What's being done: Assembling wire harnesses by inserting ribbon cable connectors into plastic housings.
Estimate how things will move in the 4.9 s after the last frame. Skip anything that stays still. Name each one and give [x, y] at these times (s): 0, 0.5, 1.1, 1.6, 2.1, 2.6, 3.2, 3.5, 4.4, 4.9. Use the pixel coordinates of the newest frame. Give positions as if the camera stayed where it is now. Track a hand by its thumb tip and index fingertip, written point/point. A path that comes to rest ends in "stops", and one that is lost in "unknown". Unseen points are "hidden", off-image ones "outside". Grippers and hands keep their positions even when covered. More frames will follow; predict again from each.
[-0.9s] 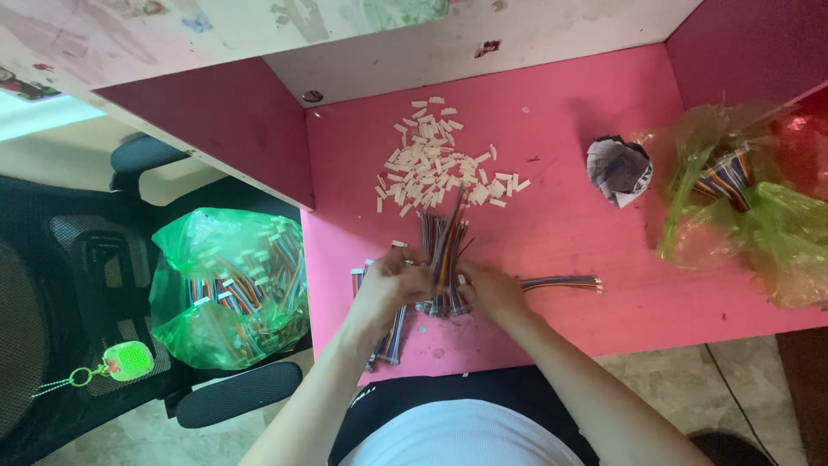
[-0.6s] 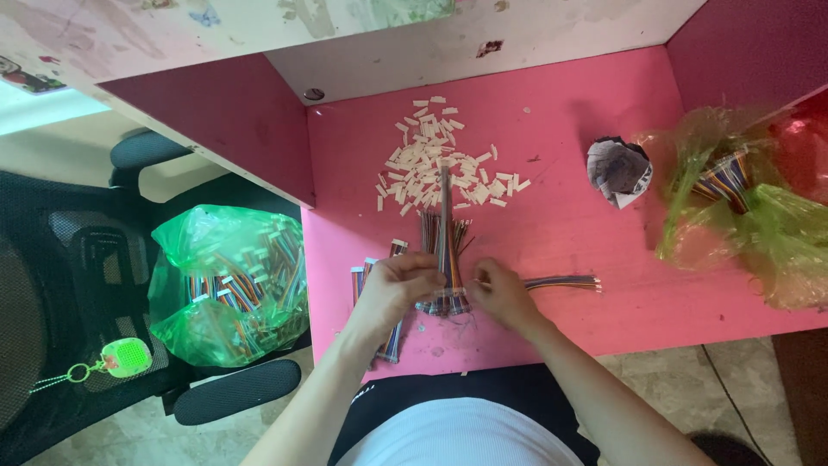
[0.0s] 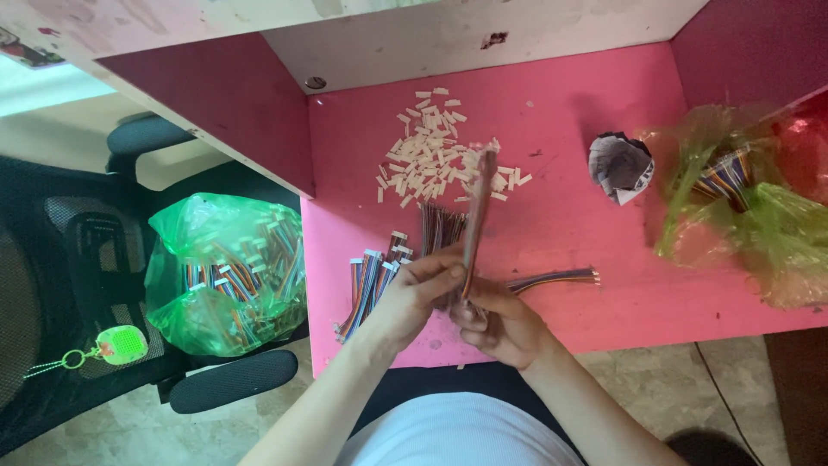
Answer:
multicolored ribbon cable: [476, 228] [436, 255] [455, 340] [454, 337] [455, 341] [446, 333] [440, 358] [435, 351] stops
left hand: [453, 270]/[470, 256] [444, 261]/[458, 263] [487, 305]/[489, 313] [489, 304]/[489, 314] [487, 305]/[490, 311] [478, 292]/[489, 302] [481, 338]/[489, 346] [476, 329]/[484, 336] [472, 335]/[481, 341] [479, 327]/[491, 334]
right hand: [477, 288]/[468, 298] [457, 319]/[459, 318] [501, 270]/[501, 306] [505, 265]/[508, 304] [512, 265]/[527, 312] [519, 268]/[508, 307] [508, 298]/[492, 292] [508, 304]/[487, 287] [509, 310]/[494, 295] [503, 322]/[490, 305]

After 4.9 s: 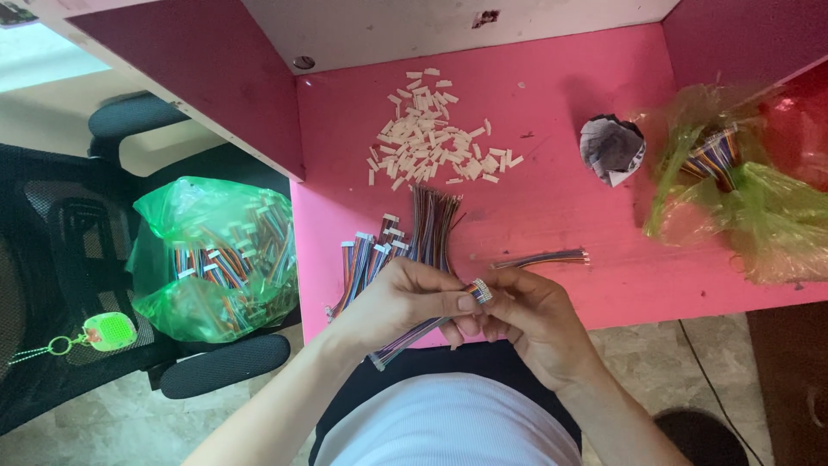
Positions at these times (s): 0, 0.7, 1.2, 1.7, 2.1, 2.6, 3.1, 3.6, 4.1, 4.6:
multicolored ribbon cable: [426, 326] [420, 328] [413, 323] [411, 316] [409, 313] [411, 313] [411, 317] [412, 293] [362, 291] [361, 288]
white plastic connector housing: [483, 289] [495, 307] [490, 302] [492, 298] [488, 290] [487, 287] [483, 298] [484, 282] [375, 238] hidden
white plastic connector housing: hidden [513, 323] hidden hidden hidden [530, 288] [522, 298] [521, 288] [530, 285] [504, 300]
left hand: [469, 299]/[481, 307] [467, 318]/[470, 328] [466, 314]/[466, 326] [471, 304]/[470, 316] [472, 304]/[467, 313] [478, 298]/[470, 310] [464, 305]/[460, 320] [466, 291]/[457, 298] [380, 247]/[379, 242] [413, 277]/[426, 261]
right hand: [493, 297]/[481, 281] [509, 296]/[487, 291] [511, 295]/[490, 292] [513, 292]/[492, 288] [505, 285]/[490, 284] [496, 287]/[486, 282] [487, 299]/[481, 294] [493, 283]/[489, 279] [520, 251]/[508, 261] [485, 271]/[477, 281]

